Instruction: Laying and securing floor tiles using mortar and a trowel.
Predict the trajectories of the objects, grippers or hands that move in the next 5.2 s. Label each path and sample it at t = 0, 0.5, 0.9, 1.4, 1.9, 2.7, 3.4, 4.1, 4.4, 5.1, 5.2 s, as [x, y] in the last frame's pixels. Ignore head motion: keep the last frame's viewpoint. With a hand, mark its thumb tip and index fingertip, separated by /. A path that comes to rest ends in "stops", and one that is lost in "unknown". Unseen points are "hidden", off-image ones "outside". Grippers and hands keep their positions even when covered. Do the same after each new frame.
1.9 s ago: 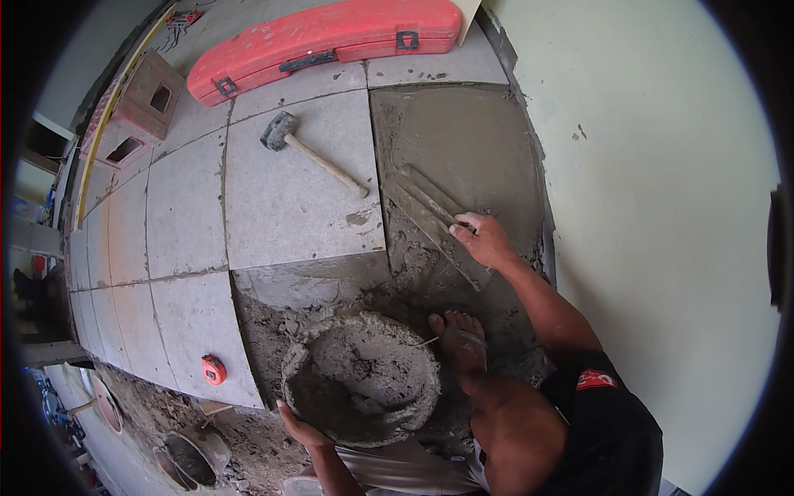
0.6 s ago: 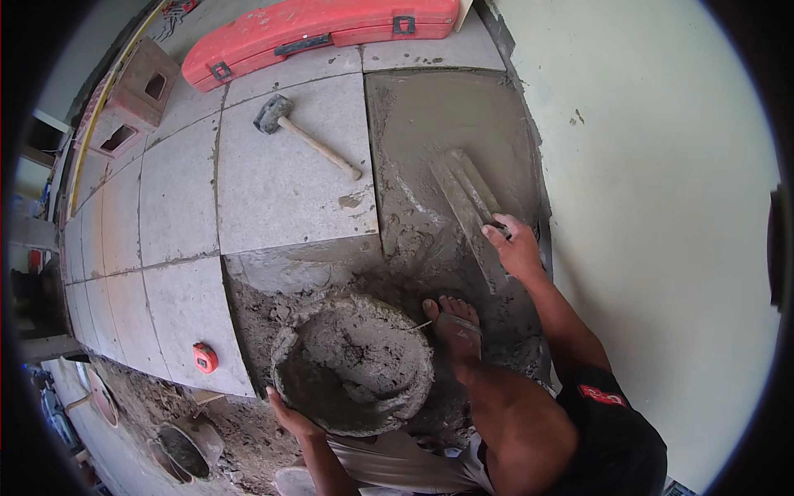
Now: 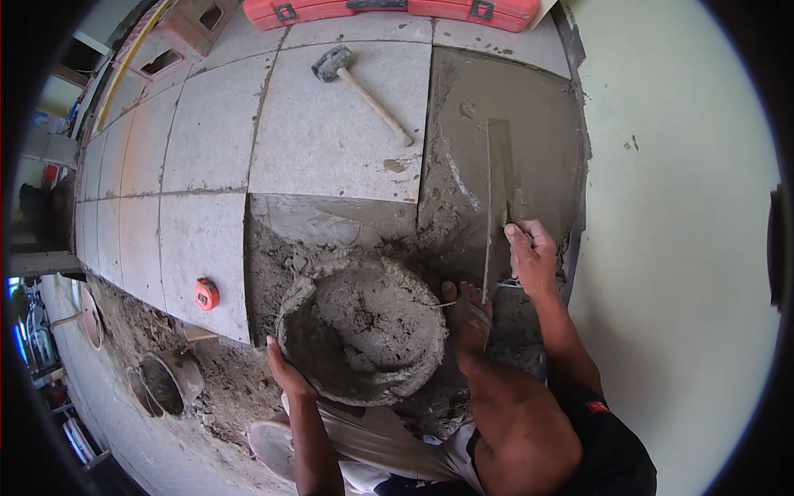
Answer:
mortar-covered rectangular trowel: [500, 217] [493, 281] [447, 302] [472, 291] [485, 240] [494, 191] [476, 143] [545, 156] [532, 182] [472, 246] [471, 277]
mortar-filled bucket with crusted rim: [361, 330] [381, 326] [391, 320] [390, 318] [369, 326] [363, 332] [359, 330] [362, 332] [374, 326] [373, 332] [368, 332]
left hand: [266, 342]/[287, 326] [292, 347]/[311, 331] [334, 339]/[341, 347] [293, 355]/[315, 348] [269, 355]/[293, 337] [272, 352]/[296, 327] [270, 350]/[293, 327] [269, 348]/[291, 328] [272, 350]/[297, 328] [337, 325]/[340, 324] [337, 328]/[341, 326]
right hand: [508, 228]/[508, 234] [506, 301]/[516, 279] [450, 321]/[462, 306] [506, 315]/[512, 292] [508, 247]/[511, 246] [505, 202]/[516, 193] [468, 158]/[472, 150] [529, 171]/[533, 169] [543, 222]/[554, 202] [488, 265]/[491, 252] [487, 291]/[492, 275]

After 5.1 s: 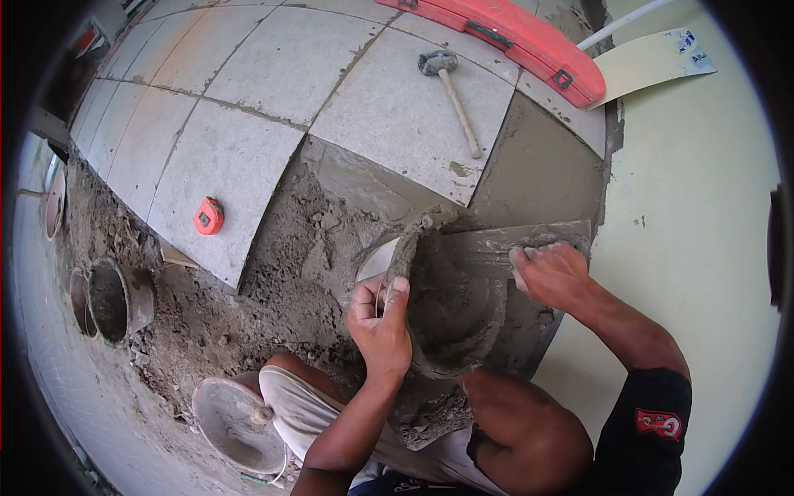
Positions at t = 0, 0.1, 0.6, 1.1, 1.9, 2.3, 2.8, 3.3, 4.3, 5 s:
mortar-covered rectangular trowel: [515, 252] [504, 279] [481, 303] [495, 314] [546, 285] [555, 289] [531, 268] [548, 248] [571, 222] [534, 184]
mortar-filled bucket with crusted rim: [434, 295] [429, 295] [445, 288] [403, 298] [366, 301] [367, 301] [360, 303] [358, 305] [360, 307] [356, 312]
left hand: [399, 280]/[397, 281] [399, 282]/[397, 283] [400, 284]/[399, 282] [294, 292]/[319, 290] [271, 290]/[298, 276] [272, 291]/[300, 278] [265, 295]/[288, 280] stops
right hand: [525, 270]/[529, 262] [517, 294]/[522, 282] [496, 326]/[501, 309] [514, 334]/[520, 319] [551, 303]/[549, 306] [554, 296]/[553, 302] [533, 283]/[539, 283] [554, 261]/[549, 269] [567, 230]/[573, 235] [540, 191]/[545, 196]

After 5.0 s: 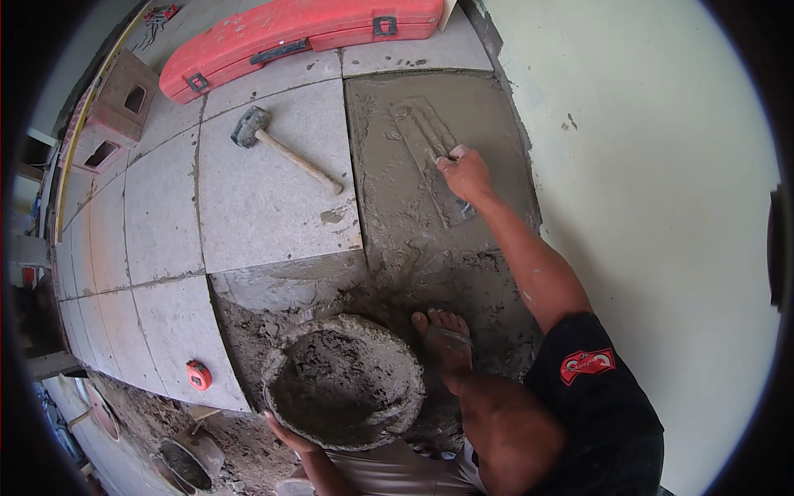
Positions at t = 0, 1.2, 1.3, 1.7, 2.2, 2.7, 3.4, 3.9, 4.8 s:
mortar-covered rectangular trowel: [433, 156] [396, 130] [382, 132] [474, 128] [505, 228] [464, 192] [504, 151] [513, 254] [404, 352]
left hand: [264, 416]/[277, 392] [266, 414]/[281, 390] [266, 415]/[281, 391] [264, 415]/[278, 390] [263, 411]/[278, 386] [262, 411]/[275, 387] [263, 413]/[277, 390] [266, 411]/[282, 386] [299, 382]/[315, 398]
right hand: [441, 161]/[454, 158] [383, 149]/[405, 136] [376, 148]/[398, 133] [462, 133]/[480, 127] [509, 245]/[515, 236] [475, 203]/[483, 194] [508, 151]/[515, 155] [524, 277]/[527, 268] [421, 369]/[407, 346]

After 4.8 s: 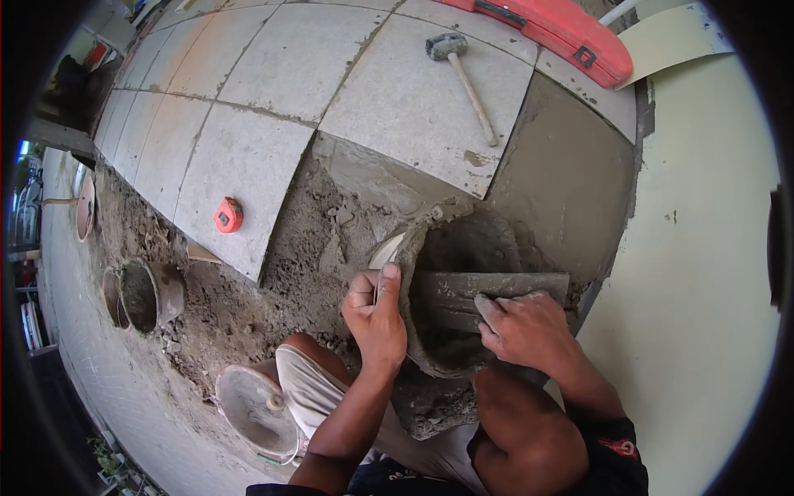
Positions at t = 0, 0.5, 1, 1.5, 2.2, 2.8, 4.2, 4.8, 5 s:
mortar-covered rectangular trowel: [486, 301] [505, 308] [531, 258] [556, 198] [558, 179] [611, 191] [531, 237] [555, 229] [534, 271]
mortar-filled bucket with crusted rim: [454, 290] [432, 291] [393, 296] [390, 299] [383, 302] [383, 301] [376, 298] [391, 298] [419, 297]
left hand: [391, 267]/[393, 293] [328, 279]/[350, 286] [290, 282]/[322, 271] [289, 282]/[319, 269] [285, 281]/[314, 267] [288, 279]/[317, 264] [283, 276]/[314, 264] [290, 276]/[322, 265] [308, 282]/[339, 275]
right hand: [492, 324]/[491, 298] [539, 335]/[540, 310] [556, 270]/[546, 265] [564, 214]/[571, 204] [566, 186]/[573, 180] [613, 189]/[616, 199] [536, 254]/[544, 249] [570, 262]/[576, 254] [570, 291]/[576, 263]

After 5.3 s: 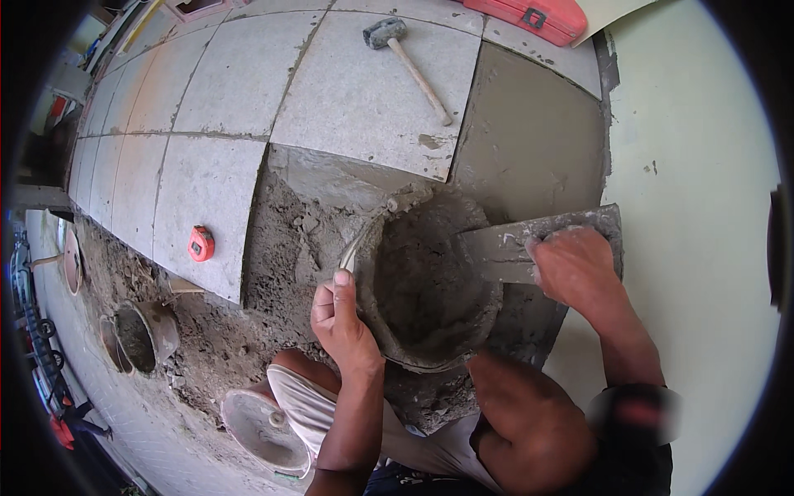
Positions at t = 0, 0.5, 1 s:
mortar-covered rectangular trowel: [540, 248] [495, 300] [501, 268]
mortar-filled bucket with crusted rim: [423, 278] [428, 281] [371, 295]
left hand: [336, 274]/[352, 296] [321, 290]/[338, 295] [262, 301]/[293, 285]
right hand: [545, 264]/[550, 251] [519, 311]/[521, 292] [526, 273]/[521, 269]

